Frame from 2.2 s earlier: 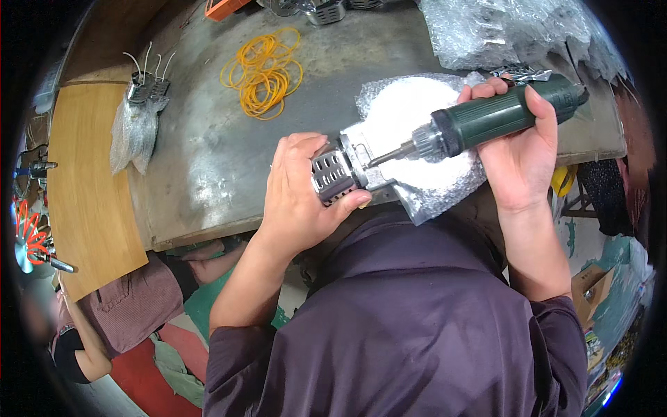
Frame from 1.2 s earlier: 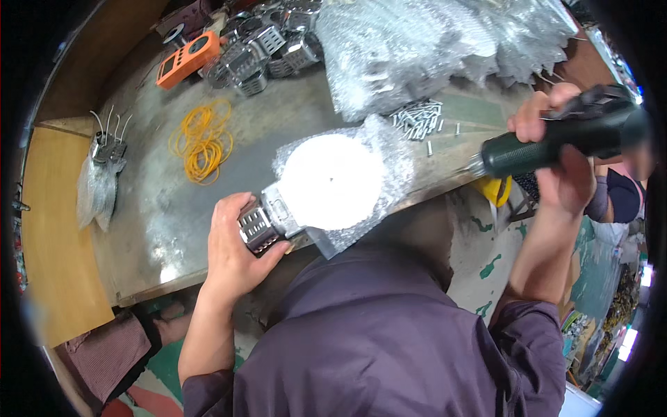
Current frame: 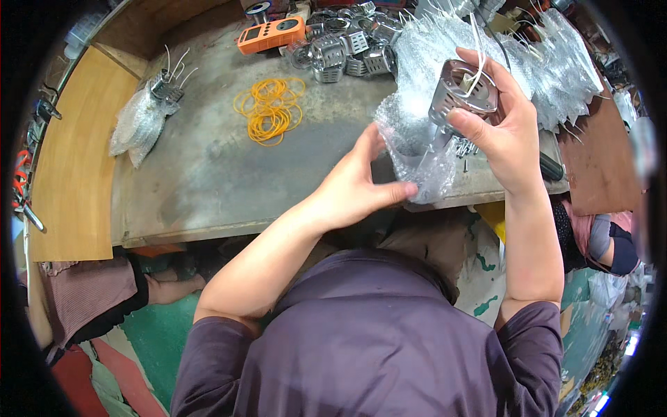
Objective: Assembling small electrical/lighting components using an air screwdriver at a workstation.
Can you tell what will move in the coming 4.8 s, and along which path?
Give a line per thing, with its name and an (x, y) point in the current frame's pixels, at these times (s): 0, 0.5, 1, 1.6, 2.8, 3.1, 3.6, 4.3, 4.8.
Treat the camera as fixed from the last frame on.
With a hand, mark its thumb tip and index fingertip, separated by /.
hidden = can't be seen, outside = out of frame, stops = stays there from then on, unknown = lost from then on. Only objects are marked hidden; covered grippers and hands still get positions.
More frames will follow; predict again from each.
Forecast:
bubble-wrapped disc assembly with metal cap: (432, 130) (394, 113) (362, 115) (332, 121) (326, 151) (304, 126) (294, 163) (294, 152) (315, 111)
yellow rubber band: hidden hidden hidden hidden (314, 82) (358, 85) (297, 109) (242, 160) hidden
left hand: (409, 189)/(387, 120) (376, 150)/(357, 128) (358, 144)/(347, 114) (315, 140)/(312, 105) (326, 176)/(321, 114) (311, 142)/(292, 81) (324, 105)/(320, 120) (203, 126)/(208, 101) (276, 132)/(234, 62)
right hand: (448, 113)/(462, 55) (393, 90)/(408, 25) (332, 70)/(370, 25) (366, 135)/(365, 94) (321, 84)/(323, 84) (353, 120)/(339, 66) (347, 169)/(311, 109) (340, 156)/(317, 114) (339, 118)/(339, 70)

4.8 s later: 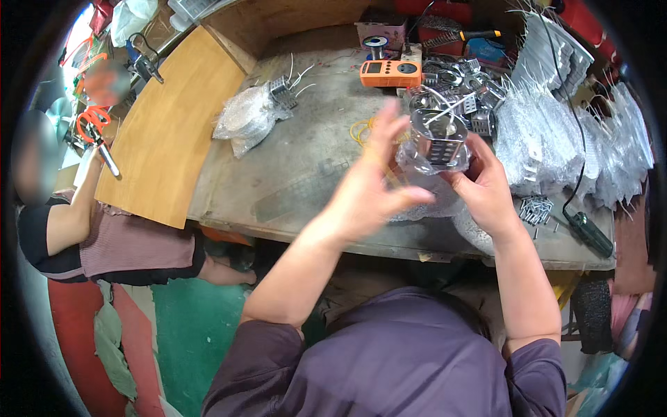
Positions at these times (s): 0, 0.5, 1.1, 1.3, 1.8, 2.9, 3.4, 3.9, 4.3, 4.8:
bubble-wrapped disc assembly with metal cap: (432, 162) (448, 174) (331, 135) (243, 99) (261, 111) (242, 106) stops
bubble-wrapped disc with wires: hidden hidden hidden hidden hidden (577, 137) (578, 141) (593, 128) (589, 130) (457, 199)
left hand: (406, 173)/(373, 98) (421, 186)/(446, 143) (307, 110)/(279, 87) (219, 77)/(219, 76) (264, 82)/(252, 75) (372, 214)/(381, 195) (378, 213)/(383, 193) (389, 212)/(391, 191) (433, 217)/(427, 161) (440, 215)/(434, 185)
right hand: (448, 172)/(454, 129) (509, 174)/(510, 186) (483, 231)/(486, 212) (470, 240)/(476, 221) (467, 249)/(471, 234) (576, 150)/(585, 162) (578, 138)/(586, 150) (588, 136)/(595, 130) (596, 163)/(614, 138) (466, 230)/(474, 200)

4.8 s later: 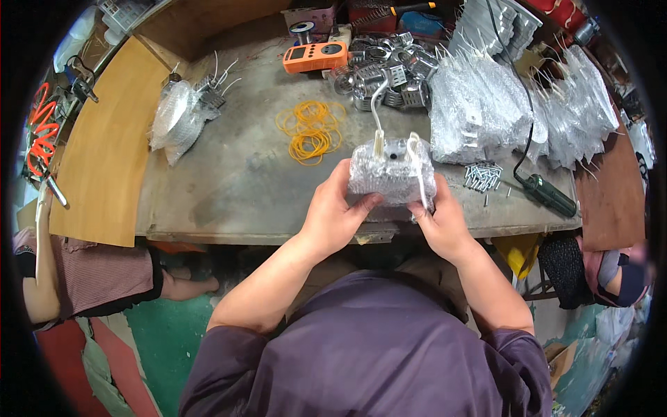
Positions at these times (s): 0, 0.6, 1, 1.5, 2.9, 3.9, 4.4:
bubble-wrapped disc with wires: (392, 177) (414, 191) (404, 187) (416, 188) (379, 218) (389, 191) (389, 190)
perforated metal cap: hidden hidden hidden hidden (306, 175) (287, 204) (294, 205)
left hand: (378, 196)/(368, 165) (383, 199)/(374, 175) (365, 186)/(362, 179) (377, 195)/(372, 187) (326, 207)/(285, 139) (293, 228)/(274, 191) (287, 225)/(297, 207)
right hand: (412, 207)/(416, 175) (422, 200)/(428, 175) (423, 196)/(436, 189) (421, 196)/(427, 172) (323, 201)/(325, 181) (315, 212)/(318, 212) (319, 208)/(323, 209)

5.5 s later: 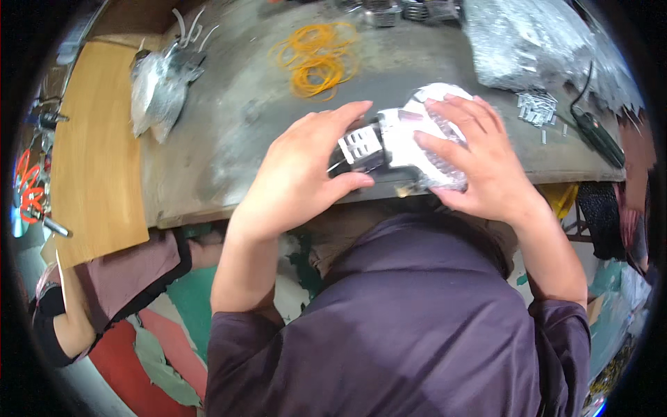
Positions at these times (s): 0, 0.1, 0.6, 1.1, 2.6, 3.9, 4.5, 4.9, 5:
green electric screwdriver: (598, 139) (598, 139) (598, 139) (598, 139) (598, 139) (605, 134) (524, 120) (516, 118) (516, 119)
bubble-wrapped disc with wires: (436, 136) (446, 131) (483, 142) (453, 138) (458, 136) (462, 142) (456, 143) stops
perforated metal cap: (361, 149) (368, 155) (409, 163) (373, 158) (379, 164) (379, 164) stops
small silver screw: hidden hidden (541, 133) (432, 145) (405, 144) stops
small silver screw: hidden hidden hidden hidden (431, 158) (408, 162) (405, 166) stops
left hand: (358, 183)/(361, 111) (369, 191)/(374, 119) (423, 199)/(428, 129) (399, 187)/(383, 122) (401, 187)/(392, 126) stops
right hand: (441, 184)/(421, 138) (444, 190)/(431, 145) (547, 147)/(550, 129) (454, 150)/(453, 124) (450, 162)/(448, 145) (607, 163)/(610, 130) (568, 103)/(544, 82) (557, 98)/(538, 86) (556, 98)/(537, 88)

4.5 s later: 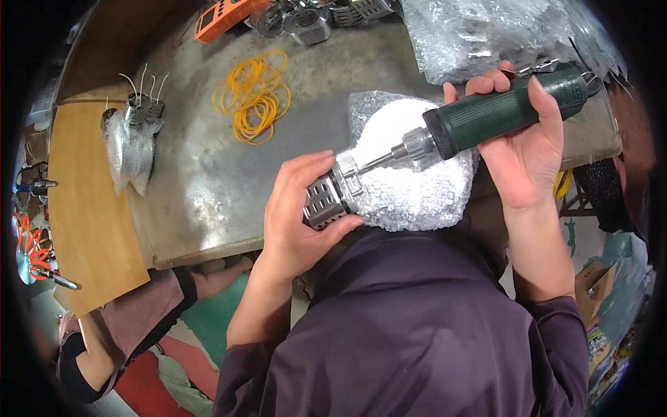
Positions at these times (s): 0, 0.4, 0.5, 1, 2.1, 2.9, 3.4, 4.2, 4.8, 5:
green electric screwdriver: (490, 116) (481, 116) (481, 116) (488, 119) (481, 128) (479, 132) (631, 148) (585, 107) stops
bubble-wrapped disc with wires: (410, 158) (408, 159) (408, 160) (410, 159) (408, 159) (408, 157) (400, 160) (416, 122) (410, 154) (410, 154)
perforated metal cap: (325, 200) (325, 202) (325, 202) (327, 201) (326, 197) (327, 197) (312, 199) (308, 157) (309, 184) (310, 193)
small silver screw: hidden hidden hidden hidden hidden hidden hidden hidden (522, 103) (492, 114)
left hand: (357, 218)/(332, 160) (359, 218)/(332, 161) (359, 218)/(331, 161) (362, 221)/(334, 160) (355, 216)/(328, 156) (361, 217)/(327, 157) (336, 214)/(309, 161) (310, 183)/(345, 168) (361, 218)/(369, 183) (413, 214)/(426, 189)
right hand: (542, 87)/(508, 65) (526, 83)/(501, 72) (526, 83)/(501, 74) (532, 91)/(507, 78) (527, 96)/(502, 86) (526, 102)/(506, 95) (624, 150)/(610, 85) (437, 144)/(436, 97) (518, 112)/(528, 102) (529, 113)/(533, 103)

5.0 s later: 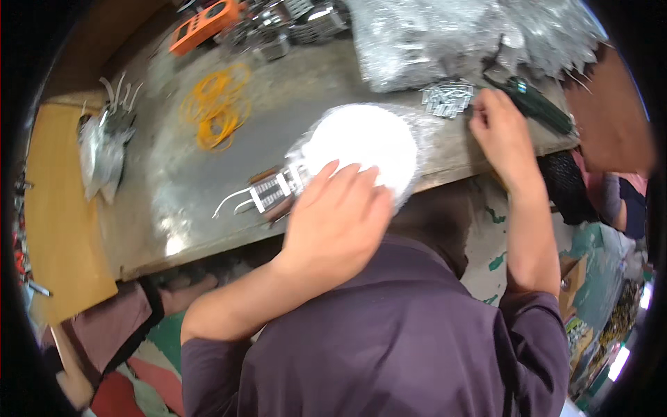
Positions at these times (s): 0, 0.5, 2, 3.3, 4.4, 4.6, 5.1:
green electric screwdriver: (538, 105) (538, 105) (538, 105) (527, 99) (420, 113) (416, 114) (411, 113)
small silver screw: (443, 118) (307, 180) (298, 168) (295, 175) (305, 167) stops
left hand: (371, 213)/(381, 187) (340, 235)/(347, 227) (314, 210)/(283, 155) (307, 216)/(279, 162) (316, 214)/(288, 155) stops
right hand: (480, 116)/(484, 107) (328, 191)/(317, 160) (459, 127)/(448, 112) (542, 118)/(541, 92) (465, 92)/(449, 79) (462, 91)/(444, 79) (455, 88)/(440, 82)

